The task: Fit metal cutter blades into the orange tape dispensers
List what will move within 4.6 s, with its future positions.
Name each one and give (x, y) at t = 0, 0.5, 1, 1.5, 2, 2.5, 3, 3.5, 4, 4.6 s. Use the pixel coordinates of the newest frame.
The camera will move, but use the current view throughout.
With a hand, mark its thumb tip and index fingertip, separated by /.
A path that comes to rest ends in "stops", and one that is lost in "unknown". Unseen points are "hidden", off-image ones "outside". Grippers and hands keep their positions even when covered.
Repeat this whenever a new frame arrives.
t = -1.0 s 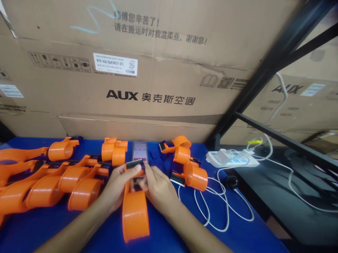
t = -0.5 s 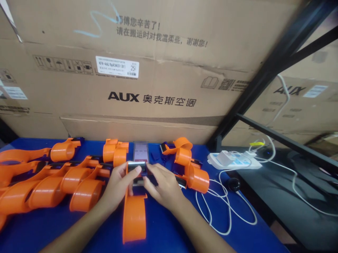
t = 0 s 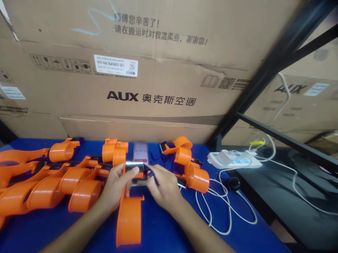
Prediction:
orange tape dispenser: (129, 213) (133, 211) (134, 211) (124, 202) (129, 210) (131, 215) (116, 202) (125, 209) (136, 184) (141, 167)
metal cutter blade: hidden (135, 164) (135, 163) (128, 156) (133, 162) (142, 165) hidden hidden hidden hidden
left hand: (138, 166)/(136, 173) (140, 165)/(140, 172) (140, 166)/(140, 171) (126, 155)/(128, 174) (135, 161)/(136, 172) (142, 167)/(140, 177) (118, 151)/(127, 166) (128, 157)/(128, 180) (115, 153)/(131, 155) (124, 163)/(121, 145)
right hand: (149, 173)/(143, 167) (169, 159)/(163, 149) (148, 171)/(142, 160) (150, 169)/(149, 167) (144, 173)/(142, 171) (146, 166)/(145, 169) (147, 170)/(146, 173) (139, 176)/(137, 177) (133, 202)/(136, 162) (141, 163)/(141, 156)

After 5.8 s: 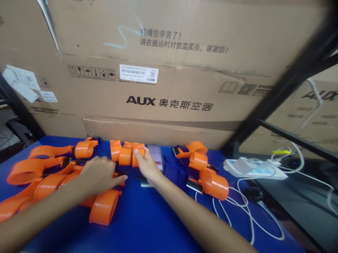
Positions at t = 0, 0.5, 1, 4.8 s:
orange tape dispenser: (104, 204) (113, 196) (136, 189) (152, 198)
left hand: (126, 174)/(114, 171) (127, 213)/(127, 199) (141, 197)/(145, 185) (148, 162)/(147, 165)

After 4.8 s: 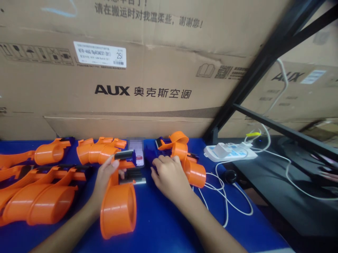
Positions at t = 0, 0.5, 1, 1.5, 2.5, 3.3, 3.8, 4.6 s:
orange tape dispenser: (118, 202) (120, 205) (125, 208) (133, 204) (128, 206) (134, 213) (125, 213) (108, 203)
left hand: (120, 160)/(122, 163) (121, 161)/(122, 164) (127, 164)/(127, 165) (133, 165)/(135, 165) (129, 160)/(131, 164) (136, 166)/(136, 168) (133, 165)/(134, 170) (113, 154)/(114, 170)
right hand: (155, 166)/(156, 168) (155, 173)/(155, 175) (146, 170)/(151, 170) (143, 170)/(140, 154) (141, 171)/(137, 153) (142, 175)/(138, 163) (140, 175)/(137, 167) (138, 174)/(133, 173)

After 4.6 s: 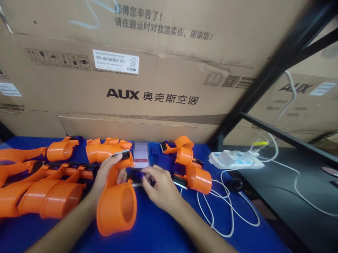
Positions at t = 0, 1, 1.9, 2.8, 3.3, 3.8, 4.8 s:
orange tape dispenser: (117, 202) (130, 209) (120, 202) (121, 208) (108, 193) (125, 186) (116, 192)
metal cutter blade: hidden (132, 160) (128, 154) (143, 164) hidden hidden hidden
left hand: (122, 155)/(123, 170) (137, 164)/(137, 168) (125, 153)/(125, 171) (134, 159)/(135, 169) (110, 143)/(115, 165) (109, 146)/(118, 162) (79, 203)/(78, 178)
right hand: (145, 176)/(139, 175) (145, 174)/(141, 160) (144, 175)/(141, 172) (150, 164)/(149, 167) (138, 185)/(139, 189) (134, 201)/(133, 168) (124, 192)/(129, 218)

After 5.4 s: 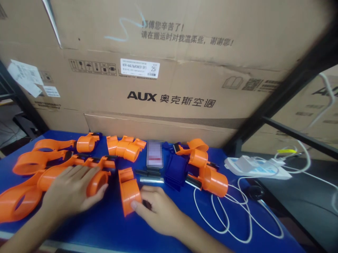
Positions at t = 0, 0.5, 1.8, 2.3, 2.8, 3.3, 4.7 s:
orange tape dispenser: (129, 193) hidden (105, 168) (106, 183) stops
orange tape dispenser: (97, 180) (108, 174) (161, 199) (174, 200) (164, 191) (161, 193) (146, 194)
left hand: (103, 185)/(102, 168) (108, 185)/(110, 157) (129, 203)/(126, 167) (163, 164)/(162, 155) (159, 159)/(160, 156) (158, 158)/(159, 157) (145, 155)/(146, 167)
right hand: (133, 200)/(138, 209) (109, 195)/(104, 192) (161, 162)/(162, 162) (166, 161)/(165, 158) (165, 166)/(166, 172) (166, 170)/(171, 180) (187, 154)/(185, 146)

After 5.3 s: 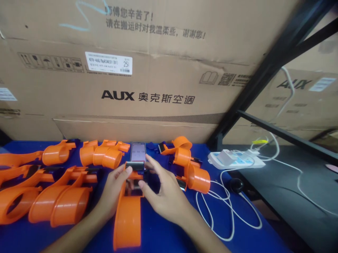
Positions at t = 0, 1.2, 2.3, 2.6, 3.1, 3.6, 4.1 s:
orange tape dispenser: (128, 215) (133, 221) (132, 219) (134, 219) (130, 223) (119, 212) (122, 215)
left hand: (133, 166)/(134, 173) (137, 173)/(138, 177) (137, 169)/(138, 177) (137, 170)/(135, 177) (138, 173)/(138, 178) (124, 160)/(127, 174) (126, 161)/(132, 175)
right hand: (144, 179)/(145, 154) (144, 183)/(138, 174) (142, 185)/(141, 173) (143, 182)/(140, 171) (143, 184)/(141, 179) (152, 170)/(150, 174) (152, 166)/(150, 164)

